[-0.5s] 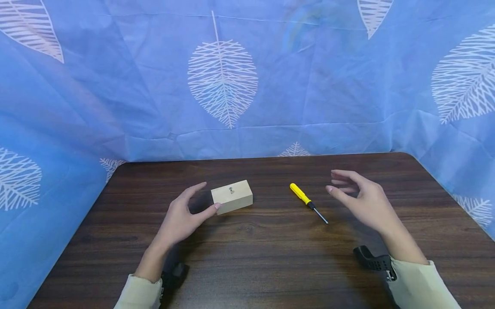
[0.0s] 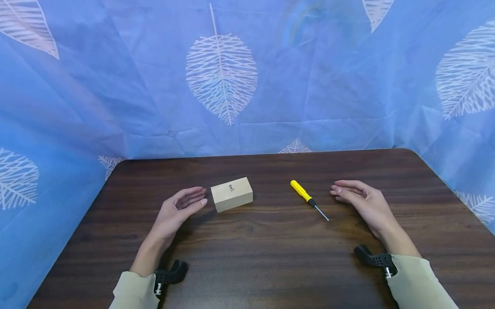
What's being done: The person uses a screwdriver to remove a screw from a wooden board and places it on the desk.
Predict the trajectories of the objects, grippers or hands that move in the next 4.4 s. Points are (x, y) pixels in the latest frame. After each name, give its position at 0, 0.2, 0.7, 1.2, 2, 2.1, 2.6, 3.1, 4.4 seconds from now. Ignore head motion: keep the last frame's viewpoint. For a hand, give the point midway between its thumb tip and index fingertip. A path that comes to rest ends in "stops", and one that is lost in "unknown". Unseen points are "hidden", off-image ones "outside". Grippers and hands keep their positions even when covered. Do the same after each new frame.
yellow-handled screwdriver: (307, 197) (307, 197) (307, 197) (307, 197) (306, 197) (306, 196) (306, 196) (287, 172) (229, 162)
left hand: (210, 195) (211, 198) (222, 197) stops
right hand: (342, 185) (341, 186) (337, 188) (329, 188) (311, 199) (310, 199) (309, 197) (290, 172) (232, 164)

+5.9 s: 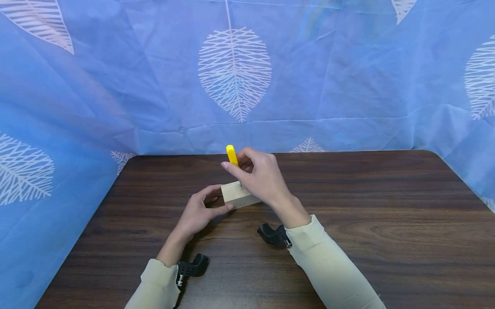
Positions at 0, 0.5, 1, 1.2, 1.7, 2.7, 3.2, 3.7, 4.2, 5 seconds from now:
right hand: (234, 167) (236, 156) stops

